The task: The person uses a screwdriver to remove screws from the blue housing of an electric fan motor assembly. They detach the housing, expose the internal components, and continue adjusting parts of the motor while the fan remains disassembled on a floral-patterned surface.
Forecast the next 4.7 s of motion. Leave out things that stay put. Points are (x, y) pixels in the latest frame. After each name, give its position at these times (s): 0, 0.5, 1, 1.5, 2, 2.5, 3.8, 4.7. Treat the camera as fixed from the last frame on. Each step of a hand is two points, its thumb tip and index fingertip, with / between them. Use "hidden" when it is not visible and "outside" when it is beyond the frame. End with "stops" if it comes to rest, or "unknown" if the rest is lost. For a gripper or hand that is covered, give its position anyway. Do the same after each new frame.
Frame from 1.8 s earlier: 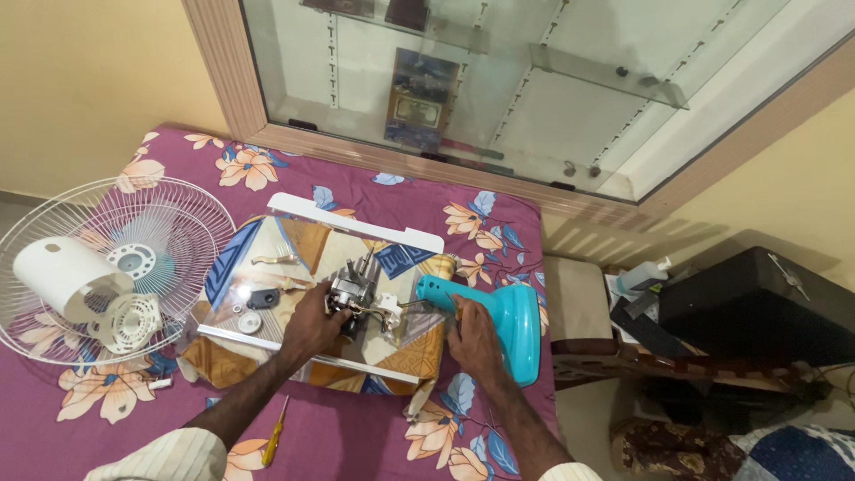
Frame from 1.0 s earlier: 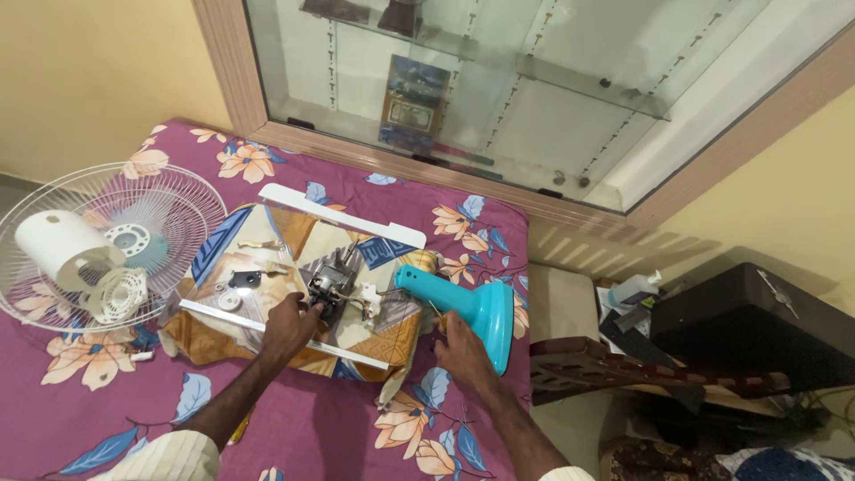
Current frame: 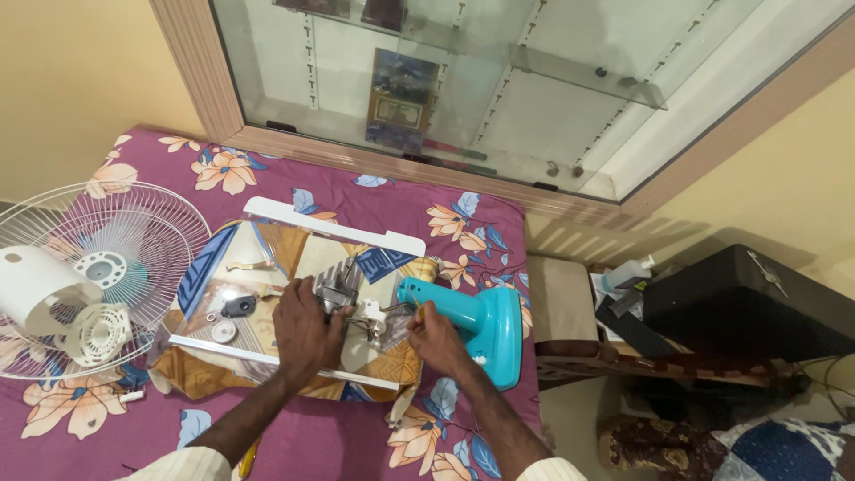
white plastic neck bracket: (373, 315) (367, 313) (369, 311) (378, 305) (390, 305) (390, 305) (392, 309) (386, 315)
yellow-handled screwdriver: (415, 313) (393, 305) (391, 301) (403, 298) (417, 285) (405, 272) hidden hidden
left hand: (349, 312)/(311, 282) (340, 308)/(320, 277) (343, 306)/(320, 277) (339, 300)/(310, 279) (342, 298)/(305, 281) (384, 326)/(380, 284) (389, 328)/(385, 288) (378, 335)/(385, 288)
right hand: (410, 333)/(421, 321) (372, 330)/(391, 312) (374, 331)/(385, 309) (382, 320)/(397, 309) (397, 307)/(412, 296) (398, 281)/(404, 284) (437, 326)/(443, 292) (430, 340)/(428, 306)

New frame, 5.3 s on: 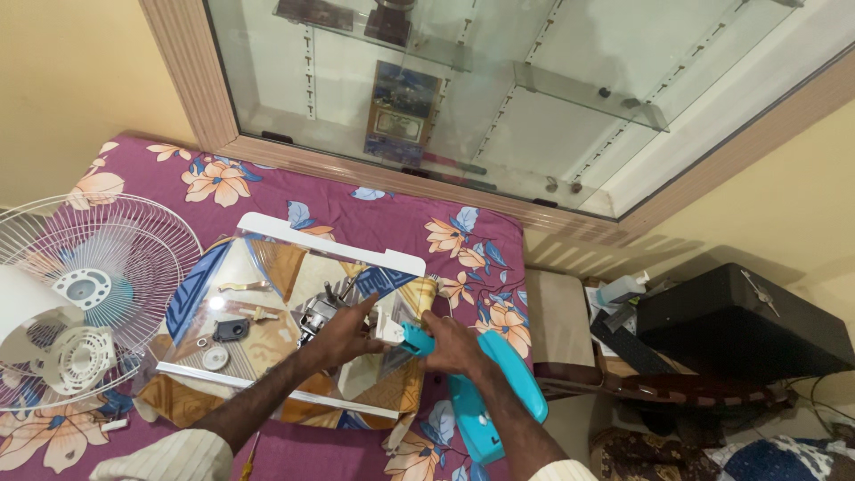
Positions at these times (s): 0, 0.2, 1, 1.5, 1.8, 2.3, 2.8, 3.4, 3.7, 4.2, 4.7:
teal fan base with stand: (489, 377) (489, 372) (464, 395) (463, 398) (461, 397) (464, 397) (466, 393) (471, 381) stops
white plastic neck bracket: (389, 327) (392, 329) (391, 320) (387, 332) (385, 345) (385, 342) (381, 326) (388, 330) stops
left hand: (384, 349)/(377, 293) (388, 352)/(381, 303) (382, 302)/(370, 329) (383, 318)/(374, 321) (370, 359)/(379, 317) (380, 363)/(384, 327) (361, 336)/(375, 322) (360, 353)/(388, 320) (382, 351)/(396, 328) (375, 350)/(390, 316) (373, 350)/(394, 313)
right hand: (424, 365)/(427, 328) (427, 361)/(429, 328) (417, 366)/(427, 329) (420, 369)/(429, 332) (424, 364)/(433, 330) (425, 366)/(435, 333) (422, 365)/(435, 328) (419, 366)/(429, 327) (410, 356)/(430, 331) (402, 354)/(422, 324) (404, 352)/(421, 329)

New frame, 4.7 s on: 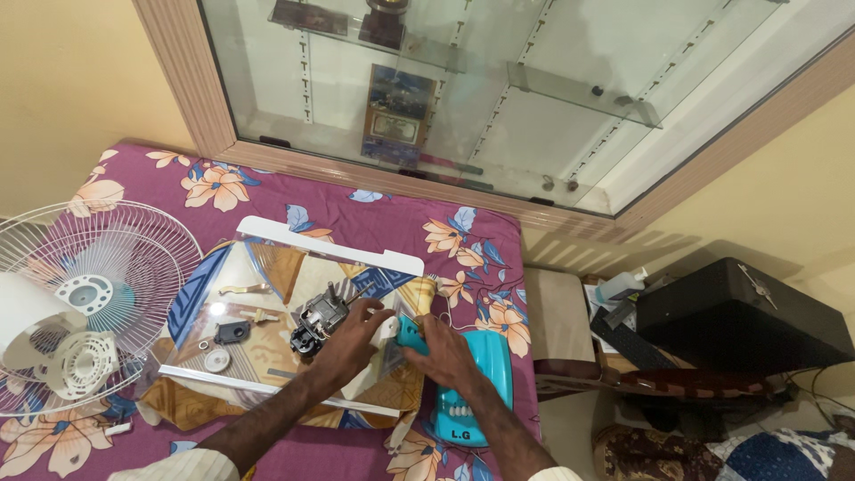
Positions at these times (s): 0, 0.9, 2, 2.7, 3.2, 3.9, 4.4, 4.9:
teal fan base with stand: (470, 377) (471, 378) (481, 354) (475, 357) (474, 363) (467, 353) stops
white plastic neck bracket: (385, 331) (384, 332) (373, 338) stops
left hand: (374, 349)/(394, 312) (380, 358)/(380, 312) (377, 363)/(380, 319) (380, 360)/(380, 320) (382, 359)/(380, 320) (386, 355)/(378, 310) (372, 372)/(378, 307) (353, 354)/(371, 312)
right hand: (405, 350)/(421, 328) (405, 357)/(425, 328) (411, 361)/(406, 327) (404, 363)/(400, 329) (402, 364)/(403, 329) (405, 357)/(402, 323) (411, 354)/(405, 314) (409, 353)/(406, 312)

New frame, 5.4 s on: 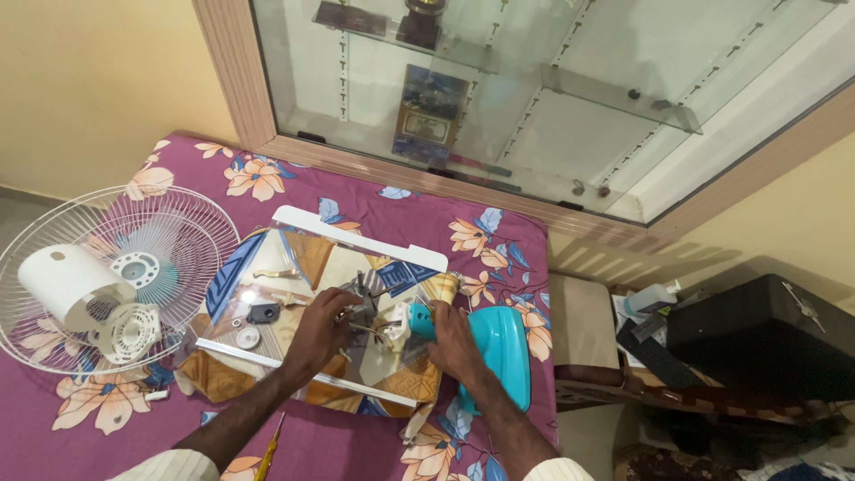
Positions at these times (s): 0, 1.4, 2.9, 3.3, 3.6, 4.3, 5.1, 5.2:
yellow-handled screwdriver: hidden (397, 329) (325, 333) (336, 330) (329, 339) (313, 340) (235, 357) (209, 361)
left hand: (349, 322)/(360, 302) (319, 366)/(321, 354) (270, 329)/(268, 325) (232, 306)/(231, 339) (233, 320)/(242, 335) (228, 344)/(230, 331) (142, 380)/(144, 366) (128, 386)/(128, 374)
right hand: (430, 345)/(434, 303) (379, 337)/(398, 334) (317, 342)/(322, 337) (329, 337)/(332, 337) (318, 346)/(323, 342) (303, 346)/(310, 339) (227, 367)/(233, 355) (195, 372)/(205, 359)

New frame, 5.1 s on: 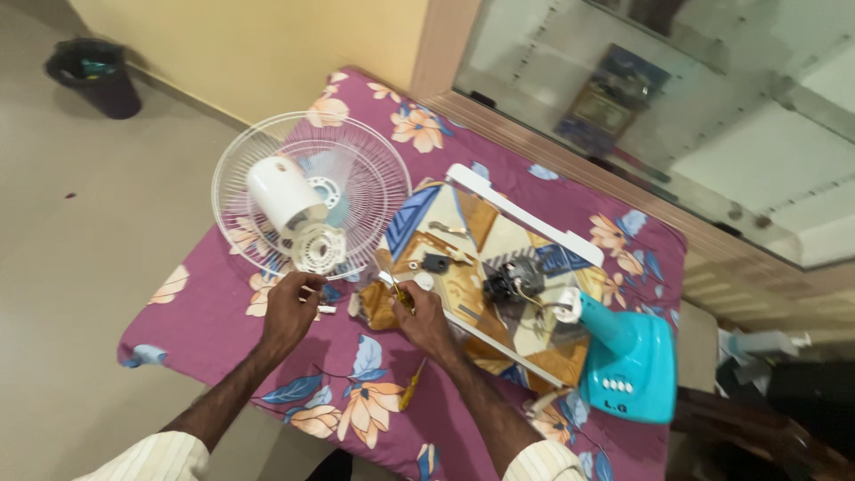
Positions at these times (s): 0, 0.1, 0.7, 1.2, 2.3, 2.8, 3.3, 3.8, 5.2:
yellow-handled screwdriver: (399, 294) (378, 291) (339, 303) (339, 312) (402, 293) (474, 310) (459, 297) stops
small white plastic pin: (326, 309) (326, 309) (326, 309) (326, 309) (326, 309) (326, 309) (326, 309) (326, 309) (494, 305)
left hand: (322, 292)/(324, 280) (312, 294)/(311, 283) (311, 320)/(319, 303) (308, 315)/(322, 299) (377, 301)/(379, 292) (447, 309)/(447, 300) (404, 280)/(403, 277) (329, 296)/(329, 293) (485, 316)/(489, 300)
right hand: (393, 300)/(395, 291) (367, 298)/(372, 288) (339, 316)/(344, 310) (341, 324)/(343, 320) (395, 290)/(398, 285) (462, 324)/(473, 307) (452, 304)/(464, 290) (397, 299)/(398, 298) (487, 309)/(485, 298)

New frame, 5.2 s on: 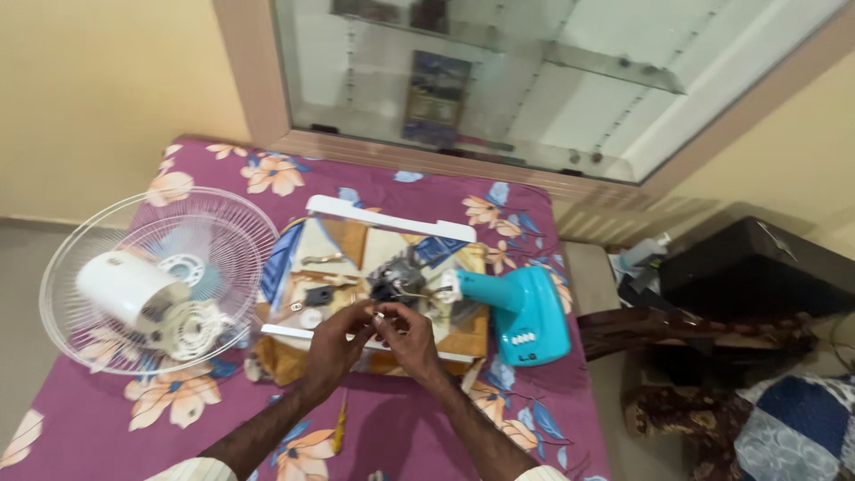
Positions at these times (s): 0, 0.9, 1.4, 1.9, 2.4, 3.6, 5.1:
small white plastic pin: (378, 315) (474, 287) (465, 280) (462, 282) (456, 291) stops
left hand: (375, 329)/(374, 312) (444, 303)/(428, 275) (435, 311)/(431, 273) (444, 313)/(440, 280) stops
right hand: (377, 320)/(374, 311) (475, 293)/(470, 282) (467, 285)/(462, 275) (455, 289)/(453, 274) (451, 299)/(449, 291) (461, 303)/(461, 295) (454, 284)/(462, 297)

